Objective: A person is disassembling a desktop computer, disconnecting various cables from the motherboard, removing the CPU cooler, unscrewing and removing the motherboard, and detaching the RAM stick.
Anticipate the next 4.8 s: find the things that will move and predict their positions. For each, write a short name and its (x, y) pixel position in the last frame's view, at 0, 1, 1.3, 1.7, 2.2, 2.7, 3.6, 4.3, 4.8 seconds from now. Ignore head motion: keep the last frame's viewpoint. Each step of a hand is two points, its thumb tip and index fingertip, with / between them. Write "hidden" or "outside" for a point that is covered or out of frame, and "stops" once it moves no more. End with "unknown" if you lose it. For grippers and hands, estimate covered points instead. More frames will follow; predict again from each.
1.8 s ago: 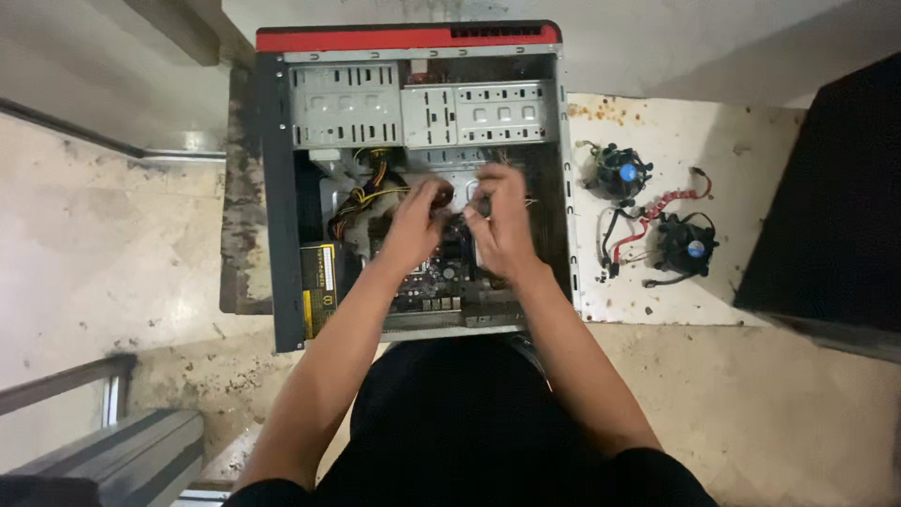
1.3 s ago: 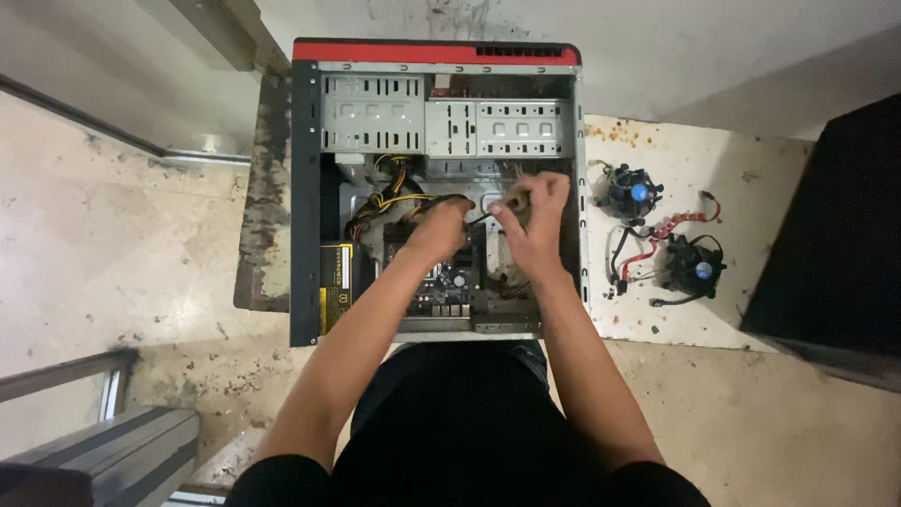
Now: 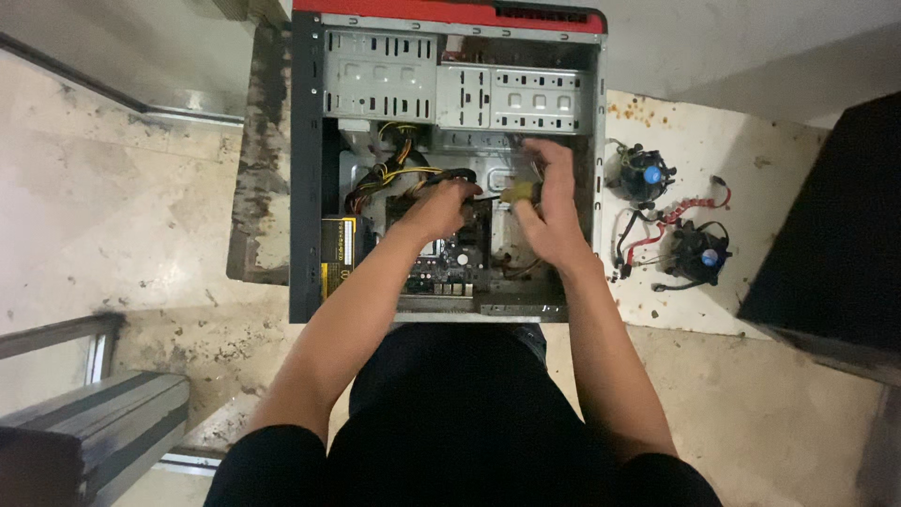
yellow-handled screwdriver: (510, 194) (511, 192) (528, 189) (547, 193) (578, 199) (590, 213) (783, 298) (775, 318) (772, 295)
left hand: (467, 205)/(480, 192) (464, 208)/(478, 194) (463, 205)/(477, 189) (464, 202)/(475, 185) (486, 199)/(491, 184) (490, 212)/(499, 180) (545, 219)/(550, 207) (598, 291)/(598, 289) (646, 327)/(635, 310)
right hand: (525, 194)/(528, 136) (518, 184)/(525, 159) (519, 188)/(528, 156) (546, 191)/(558, 164) (617, 191)/(633, 169) (634, 203)/(645, 183) (819, 328)/(809, 319) (830, 342)/(828, 339) (835, 314)/(830, 300)

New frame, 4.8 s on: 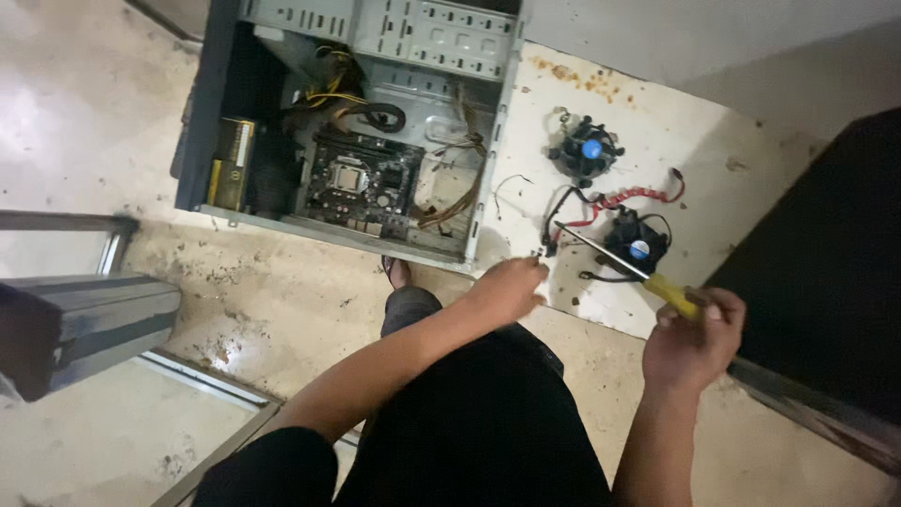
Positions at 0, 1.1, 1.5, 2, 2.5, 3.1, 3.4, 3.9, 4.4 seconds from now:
yellow-handled screwdriver: (650, 280) (423, 214) (409, 217) (404, 234) (417, 230) (394, 230) (368, 217) (362, 213) (346, 175)
left hand: (542, 303)/(535, 283) (345, 153)/(357, 138) (345, 153)/(354, 143) (348, 156)/(356, 147) (349, 155)/(359, 145) (350, 151)/(358, 145) (347, 153)/(359, 144) (342, 145)/(352, 133) (368, 211)/(381, 205)
right hand: (704, 309)/(707, 296) (411, 212)/(430, 201) (404, 213)/(423, 205) (394, 243)/(419, 231) (404, 231)/(428, 221) (383, 231)/(395, 219) (348, 238)/(375, 231) (342, 235)/(355, 210) (337, 181)/(336, 143)

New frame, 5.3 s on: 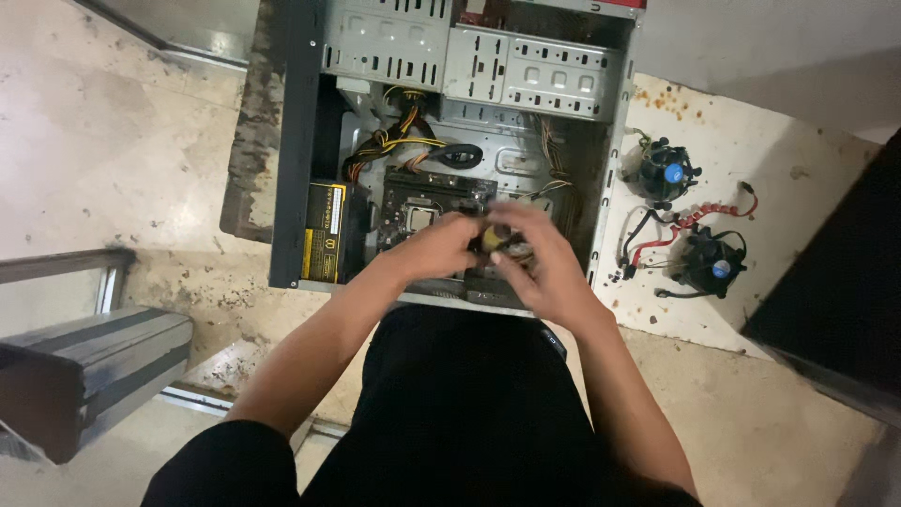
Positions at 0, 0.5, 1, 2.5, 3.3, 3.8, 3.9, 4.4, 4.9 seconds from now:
yellow-handled screwdriver: (498, 241) (474, 195) (417, 161) (639, 232) (631, 221) (644, 223) (662, 227) (687, 222) (612, 218)
black motherboard: (435, 215) (435, 215) (435, 215) (443, 227) (456, 201) (421, 168) (390, 162) (388, 171) (396, 165)
left hand: (488, 261)/(490, 256) (488, 224)/(485, 208) (431, 164)/(423, 155) (459, 197)/(470, 167) (450, 172)/(456, 156) (439, 133)/(434, 145) (437, 135)/(431, 146) (423, 137)/(423, 136) (376, 177)/(374, 167)
right hand: (492, 247)/(487, 210) (489, 270)/(487, 241) (548, 257)/(543, 249) (594, 235)/(578, 231) (594, 235)/(581, 229) (602, 232)/(587, 226) (609, 234)/(593, 226) (659, 245)/(641, 241) (604, 247)/(610, 234)

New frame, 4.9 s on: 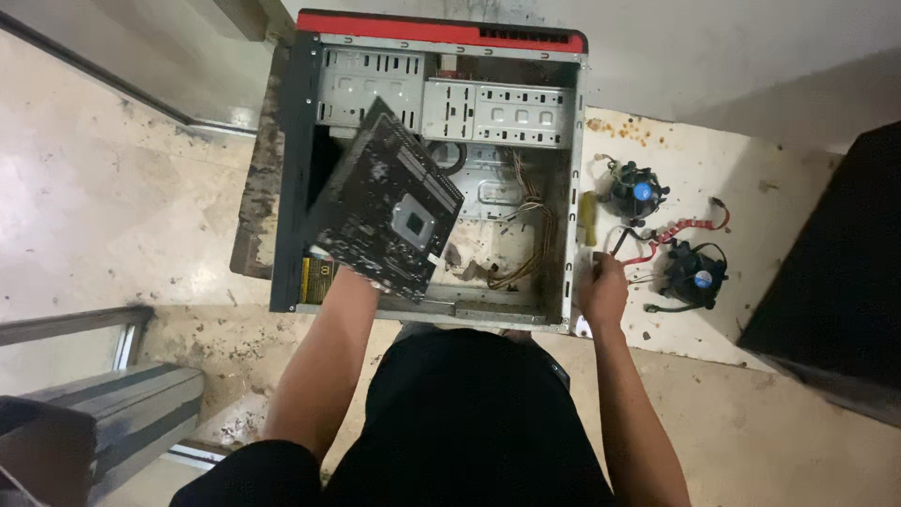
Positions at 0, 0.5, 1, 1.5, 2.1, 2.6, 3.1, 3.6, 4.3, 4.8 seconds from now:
yellow-handled screwdriver: (588, 239) (570, 264) stops
black motherboard: (383, 201) (358, 198) (489, 194) (533, 208) (527, 209) (503, 206) (451, 206) (441, 226) (447, 231) (452, 226)
black-sleeved motherboard power cable: (450, 158) (450, 158) (445, 175) (440, 189) (443, 177) (397, 155) (397, 155) (429, 187) (456, 200) (463, 196)
left hand: (366, 213)/(364, 205) (426, 199)/(420, 177) (467, 180)/(455, 165) (440, 192)/(435, 171) (445, 201)/(451, 200) (392, 182)/(413, 221) (434, 216)/(404, 191) (431, 219)/(418, 174) (450, 238)/(422, 183) (453, 225)/(444, 194)
right hand: (587, 269)/(592, 257) (607, 257)/(614, 242) (477, 254)/(482, 259) (523, 249)/(533, 233) (525, 244)/(537, 228) (508, 235)/(511, 225) (446, 248)/(466, 256) (455, 215)/(444, 185) (453, 220)/(463, 207) (464, 214)/(465, 217)

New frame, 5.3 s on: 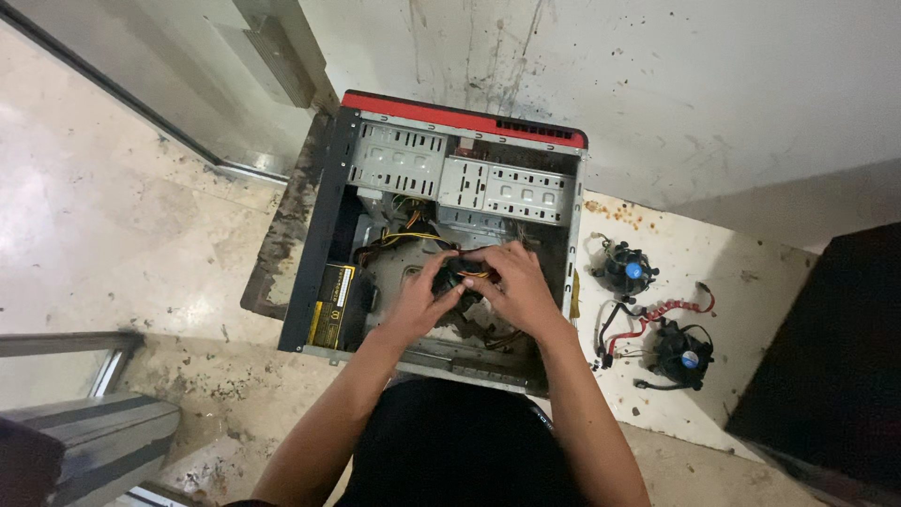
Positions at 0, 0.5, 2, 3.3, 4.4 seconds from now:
black motherboard: (458, 284) (461, 287) (443, 306) (473, 293) (474, 301)
black-sleeved motherboard power cable: (469, 262) (465, 264) (426, 257) (482, 258) (476, 266)
left hand: (460, 282)/(456, 253) (468, 294)/(465, 261) (471, 255)/(483, 246) (454, 282)/(469, 266) (482, 303)/(475, 275)
right hand: (461, 278)/(469, 263) (466, 283)/(476, 268) (452, 294)/(461, 275) (498, 281)/(496, 287) (486, 304)/(481, 277)

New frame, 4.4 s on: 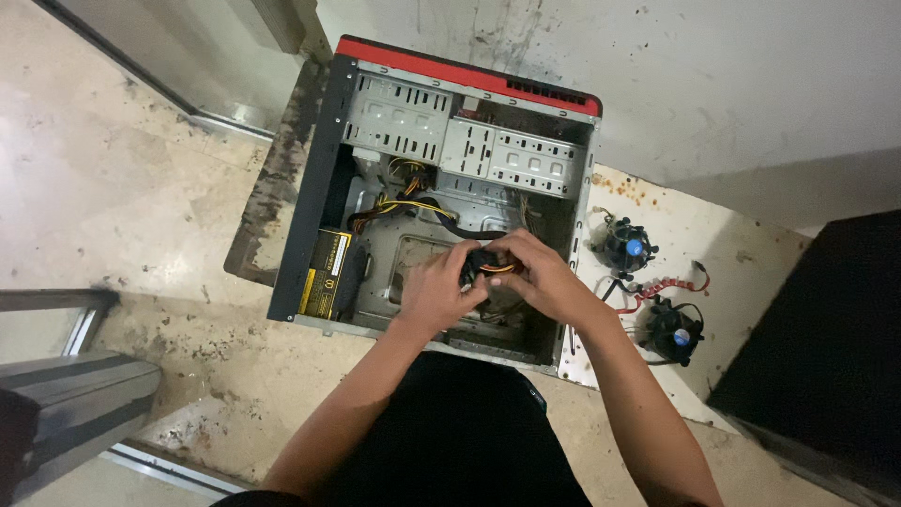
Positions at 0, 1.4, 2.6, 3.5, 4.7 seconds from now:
black-sleeved motherboard power cable: (487, 238) (486, 245) (475, 247) (488, 224) (505, 203)
left hand: (483, 274)/(476, 245) (491, 280)/(483, 248) (489, 286)/(481, 252) (475, 280)/(459, 250) (510, 308)/(495, 234)
right hand: (490, 277)/(485, 248) (496, 269)/(491, 251) (487, 281)/(491, 258) (518, 244)/(514, 239) (510, 250)/(520, 243)

